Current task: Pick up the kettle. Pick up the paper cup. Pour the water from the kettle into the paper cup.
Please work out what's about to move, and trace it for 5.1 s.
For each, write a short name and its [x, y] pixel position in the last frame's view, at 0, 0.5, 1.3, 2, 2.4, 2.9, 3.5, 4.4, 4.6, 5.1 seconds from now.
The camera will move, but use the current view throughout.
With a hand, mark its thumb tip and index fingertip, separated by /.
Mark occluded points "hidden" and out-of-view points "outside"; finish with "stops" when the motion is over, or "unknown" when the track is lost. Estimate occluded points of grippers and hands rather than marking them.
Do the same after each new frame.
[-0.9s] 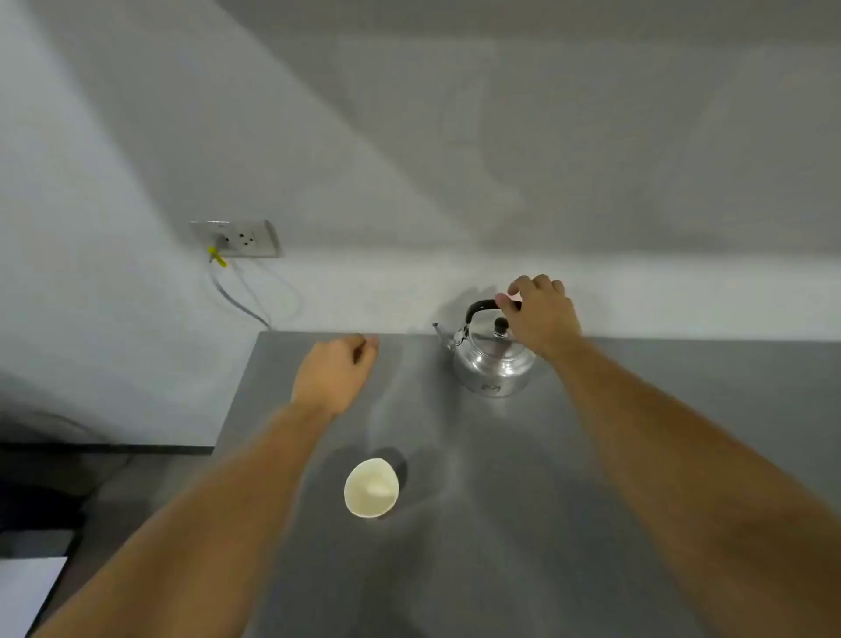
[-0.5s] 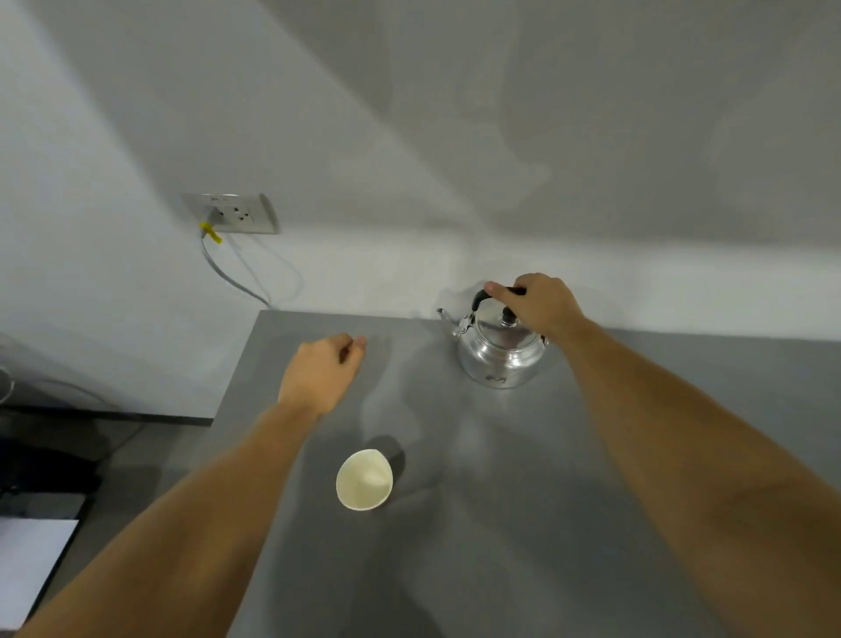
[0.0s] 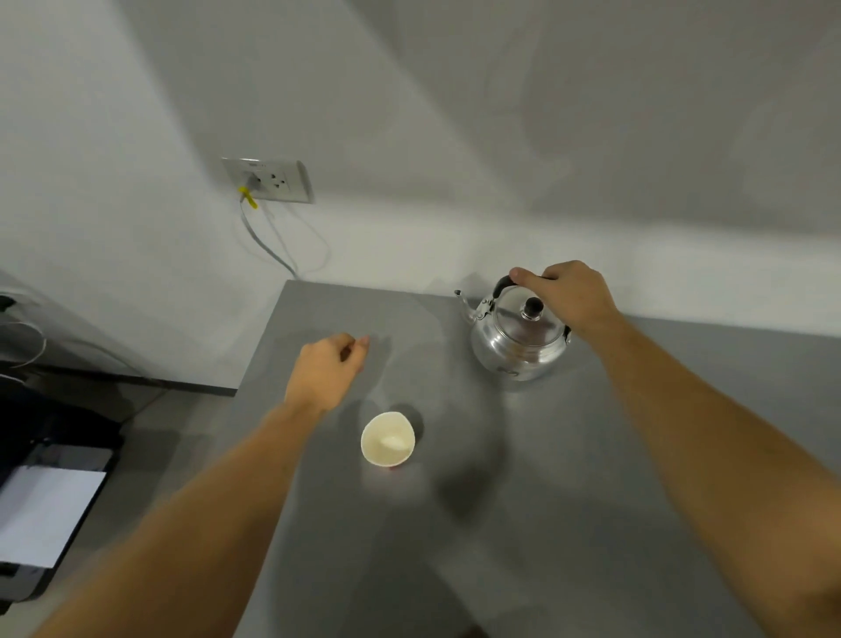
silver metal kettle with black handle: [518, 335] [518, 414] [484, 470] [477, 457] [483, 448] [484, 446] [485, 446] [490, 443] stops
left hand: [361, 337]/[356, 366] [338, 437]/[343, 426] [414, 478]/[391, 420] [405, 471]/[392, 426] stops
right hand: [513, 270]/[548, 304] [507, 340]/[565, 377] [434, 408]/[497, 438] [406, 402]/[452, 418] [395, 401]/[433, 412] [394, 400]/[431, 407] stops

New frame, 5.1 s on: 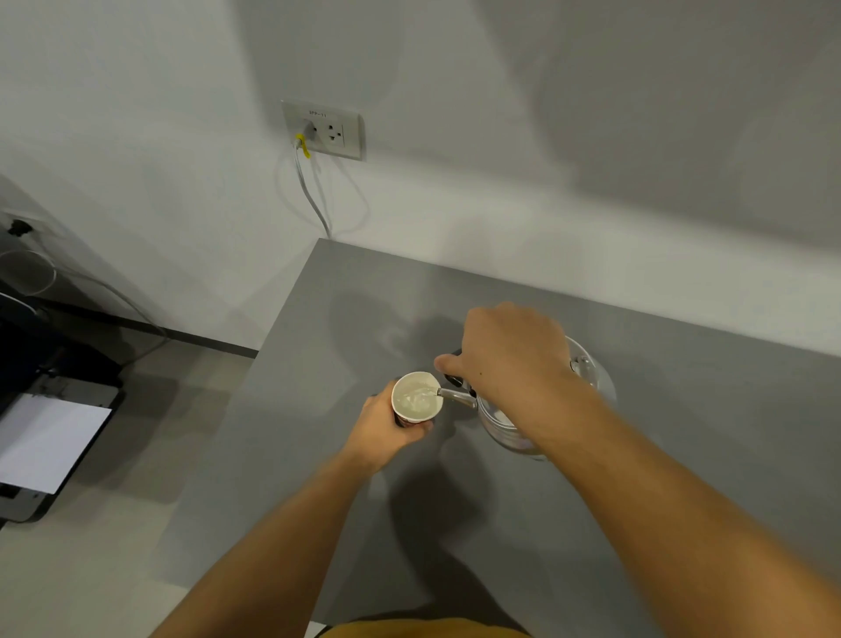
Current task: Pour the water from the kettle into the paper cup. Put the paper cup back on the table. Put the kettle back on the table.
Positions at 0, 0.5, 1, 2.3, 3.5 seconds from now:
silver metal kettle with black handle: [536, 399] [535, 406] [528, 423] [594, 416] [547, 302]
left hand: [432, 428]/[422, 387] [432, 426]/[420, 387] [432, 428]/[421, 388] [418, 344]/[414, 350] [456, 258]/[442, 269]
right hand: [450, 351]/[484, 357] [459, 350]/[498, 360] [482, 363]/[543, 387] [624, 316]/[638, 383] [577, 243]/[578, 271]

